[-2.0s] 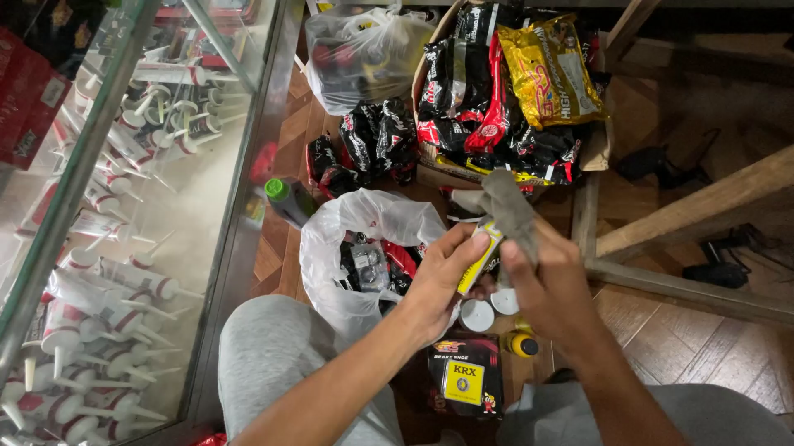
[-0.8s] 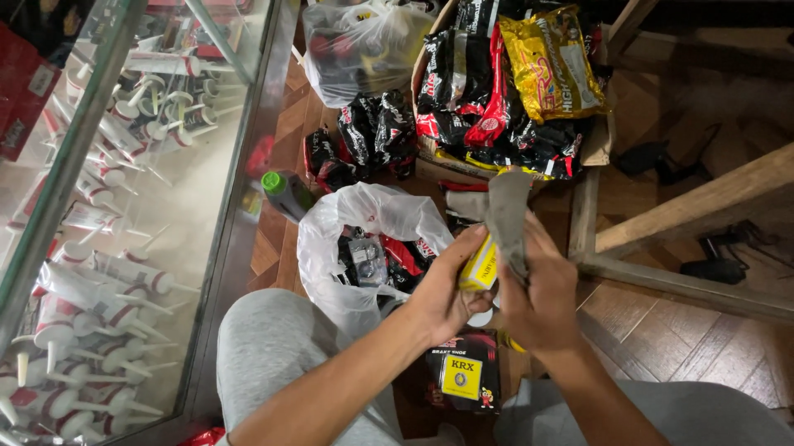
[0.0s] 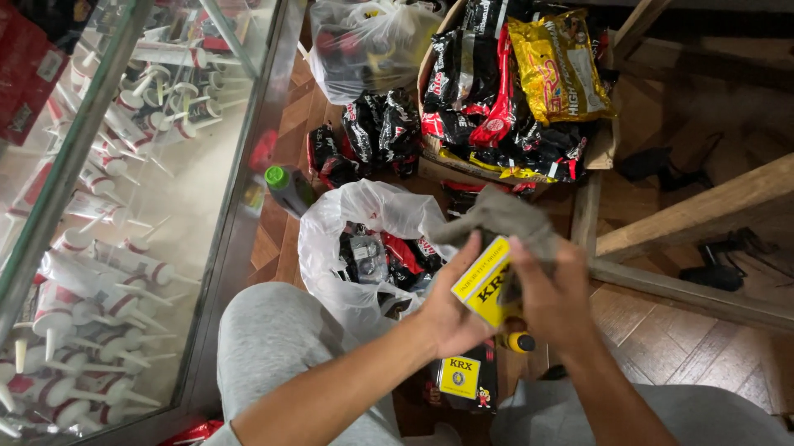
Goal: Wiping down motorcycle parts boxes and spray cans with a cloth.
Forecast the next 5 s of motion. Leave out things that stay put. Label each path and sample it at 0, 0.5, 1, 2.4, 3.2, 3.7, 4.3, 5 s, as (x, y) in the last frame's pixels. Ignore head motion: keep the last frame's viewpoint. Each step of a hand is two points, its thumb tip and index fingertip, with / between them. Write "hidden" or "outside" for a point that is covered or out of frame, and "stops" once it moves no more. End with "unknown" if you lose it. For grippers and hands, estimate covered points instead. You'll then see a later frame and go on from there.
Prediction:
grey cloth: (506, 221) (470, 231) (468, 229) (471, 234) (545, 211) (562, 197) (555, 205) (546, 212)
yellow KRX bearing box: (488, 282) (435, 222) (448, 245) (440, 220) (493, 225) (500, 213) (499, 217) (522, 270)
left hand: (471, 237)/(526, 255) (416, 190)/(485, 188) (440, 206)/(487, 221) (419, 190)/(469, 185) (485, 218)/(496, 210) (475, 212)/(476, 203) (481, 234)/(472, 204) (512, 264)/(522, 264)
right hand: (514, 247)/(505, 247) (457, 282)/(463, 231) (453, 288)/(445, 250) (455, 279)/(454, 258) (484, 272)/(516, 229) (517, 260)/(536, 209) (522, 245)/(529, 225) (542, 229)/(539, 224)

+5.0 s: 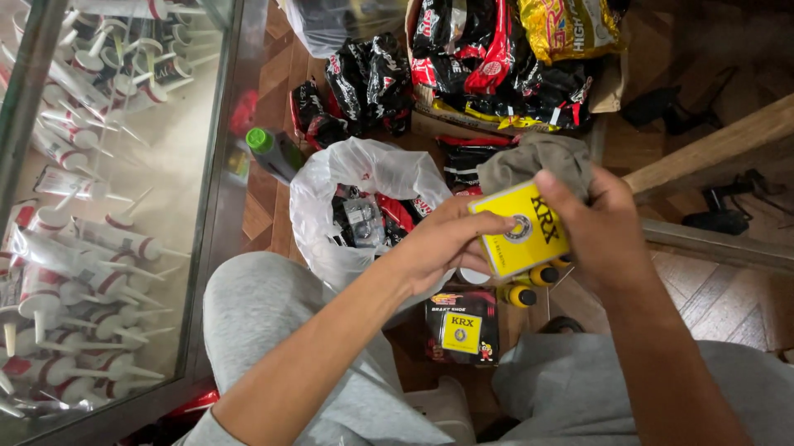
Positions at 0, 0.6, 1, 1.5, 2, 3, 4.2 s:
grey cloth: (543, 164) (551, 179) (619, 149) (629, 150) (627, 152) (626, 156) (562, 159)
yellow KRX bearing box: (520, 228) (494, 209) (479, 287) (430, 323) (439, 321) (450, 324) (444, 315)
left hand: (509, 223)/(520, 223) (481, 203)/(481, 182) (470, 288)/(469, 268) (425, 320)/(419, 306) (437, 321)/(425, 299) (441, 331)/(456, 303) (436, 326)/(447, 293)
right hand: (539, 182)/(536, 178) (536, 199)/(529, 182) (641, 138)/(639, 122) (647, 143)/(645, 129) (644, 142)/(642, 127) (641, 142)/(637, 130) (604, 142)/(577, 129)

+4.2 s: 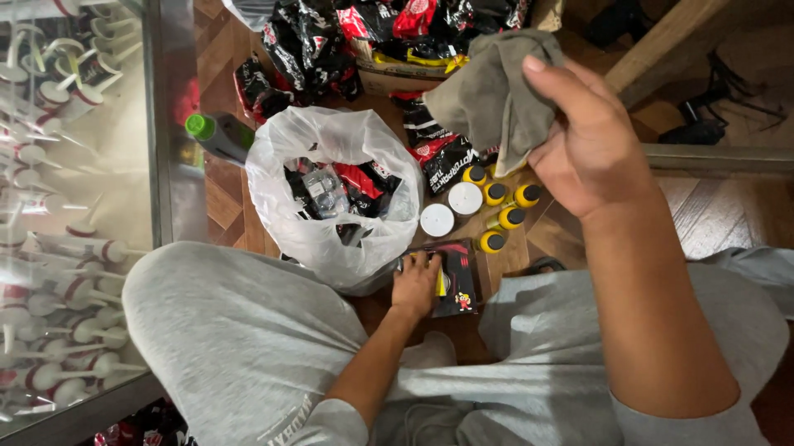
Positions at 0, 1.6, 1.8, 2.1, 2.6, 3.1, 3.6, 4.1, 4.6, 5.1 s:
grey cloth: (496, 94) (437, 154) (492, 94) (565, 77) (453, 105) (430, 86) (362, 137) (388, 117) (370, 98) (369, 114)
yellow KRX bearing box: hidden hidden outside (484, 55) (411, 141) (397, 138) (407, 127) (372, 137) (401, 166) (405, 178)
right hand: (536, 65)/(507, 56) (440, 155)/(436, 145) (510, 93)/(498, 99) (601, 19)/(536, 15) (433, 131)/(423, 124) (421, 126)/(432, 116) (369, 228)/(385, 157) (378, 208)/(398, 128) (385, 130)/(387, 83) (387, 144)/(385, 109)

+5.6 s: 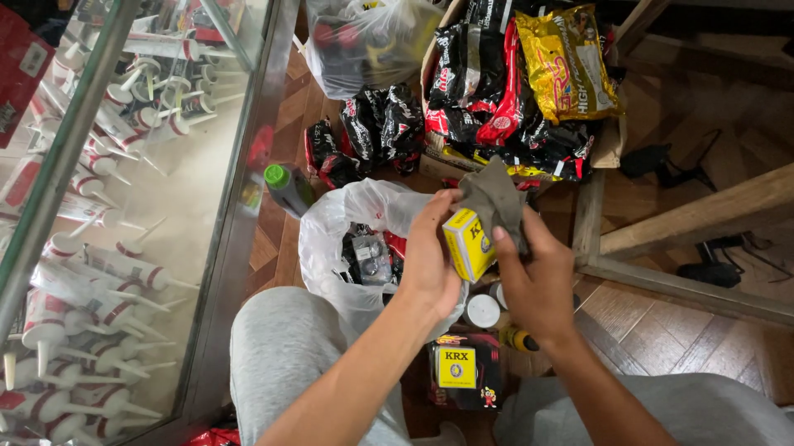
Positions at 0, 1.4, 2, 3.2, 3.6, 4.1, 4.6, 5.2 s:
grey cloth: (494, 201) (507, 226) (517, 205) (438, 250) (427, 250) (438, 266) (454, 247) (466, 254)
yellow KRX bearing box: (469, 244) (459, 216) (467, 219) (448, 287) (421, 271) (432, 263) (456, 294) (423, 248)
left hand: (441, 197)/(458, 195) (418, 183)/(448, 177) (439, 192)/(461, 194) (411, 184)/(455, 191) (398, 178)/(456, 168) (393, 183)/(436, 164) (422, 199)/(471, 193) (395, 184)/(418, 174)
right hand: (500, 230)/(502, 211) (508, 225)/(500, 217) (489, 244)/(517, 205) (475, 263)/(463, 246) (454, 298)/(447, 264) (458, 271)/(454, 240) (469, 264)/(459, 244) (467, 267)/(476, 262)

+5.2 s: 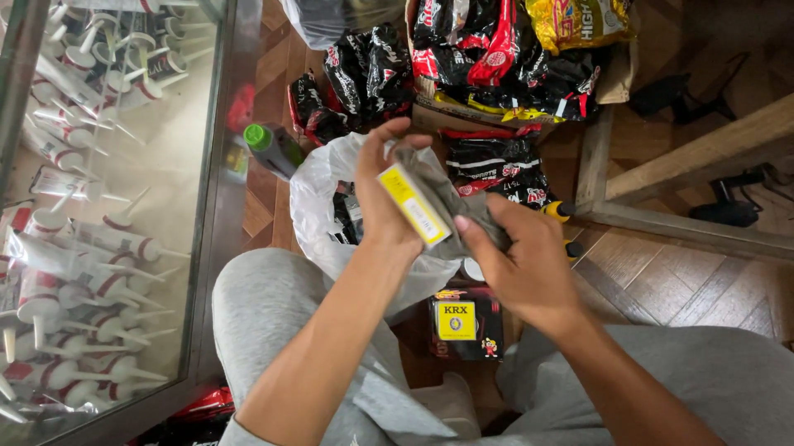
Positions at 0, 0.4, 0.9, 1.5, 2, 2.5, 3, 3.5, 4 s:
grey cloth: (459, 208) (471, 172) (552, 158) (630, 157) (626, 168) (608, 162) (604, 169) (617, 166) (617, 143)
yellow KRX bearing box: (416, 206) (460, 206) (495, 191) (454, 317) (447, 310) (453, 310) (453, 316) stops
left hand: (379, 137)/(404, 124) (412, 142)/(439, 138) (482, 188)/(478, 158) (460, 309)/(461, 292) (441, 301)/(445, 286) (434, 314)/(454, 285) (442, 321)/(454, 293) (441, 331)/(458, 295) (535, 249)/(536, 221)
right hand: (460, 222)/(471, 216) (476, 215)/(474, 183) (554, 161)/(566, 166) (655, 142)/(660, 140) (653, 159)/(658, 166) (636, 166)/(639, 172) (622, 156)/(632, 172) (635, 158)/(638, 169) (621, 213)/(628, 121)

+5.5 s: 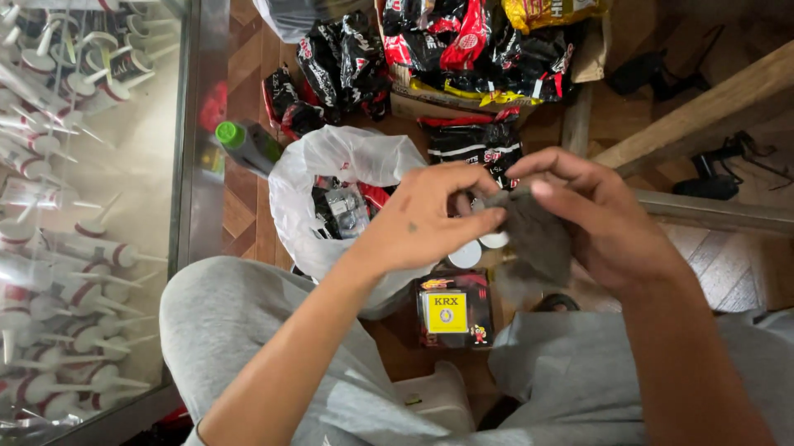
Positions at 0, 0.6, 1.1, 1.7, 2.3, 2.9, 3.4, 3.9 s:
grey cloth: (531, 235) (501, 198) (500, 203) (503, 204) (488, 197) (489, 190) (495, 185) (499, 194)
left hand: (500, 222)/(489, 201) (473, 216)/(498, 203) (508, 233)/(498, 189) (497, 196)/(484, 191) (490, 197)/(505, 195) (483, 185)/(507, 185) (479, 184)/(482, 182) (492, 214)/(488, 186)
right hand: (536, 187)/(516, 179) (512, 212)/(516, 175) (522, 209)/(538, 201) (550, 166)/(542, 184) (540, 204)/(526, 154) (531, 201)/(536, 192) (541, 192)/(544, 178) (530, 201)/(532, 167)

